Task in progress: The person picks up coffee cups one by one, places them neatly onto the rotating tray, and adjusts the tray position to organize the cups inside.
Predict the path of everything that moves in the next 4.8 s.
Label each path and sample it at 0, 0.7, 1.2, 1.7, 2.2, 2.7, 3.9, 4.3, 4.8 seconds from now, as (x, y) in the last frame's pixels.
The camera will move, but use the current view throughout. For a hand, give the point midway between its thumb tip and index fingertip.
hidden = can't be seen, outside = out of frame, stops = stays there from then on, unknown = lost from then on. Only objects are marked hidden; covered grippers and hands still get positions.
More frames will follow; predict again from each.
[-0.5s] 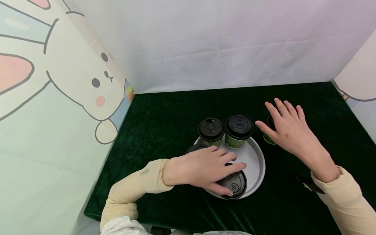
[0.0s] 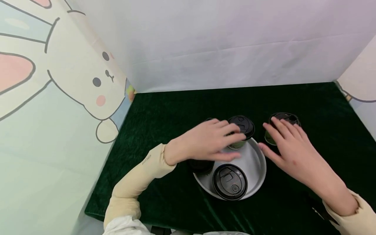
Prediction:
green coffee cup with black lid: (281, 127) (281, 127) (281, 127) (285, 131) (286, 131) (294, 116) (254, 181) (251, 183) (250, 182)
green coffee cup with black lid: (230, 181) (230, 181) (226, 182) (217, 178) (212, 174) (212, 173) hidden hidden hidden
left hand: (244, 147) (259, 99) (283, 108) (301, 124) (298, 123) (301, 111) (261, 190) (258, 192) (256, 191)
right hand: (264, 136) (253, 156) (256, 163) (258, 173) (259, 178) (261, 181) (284, 122) (281, 121) (280, 122)

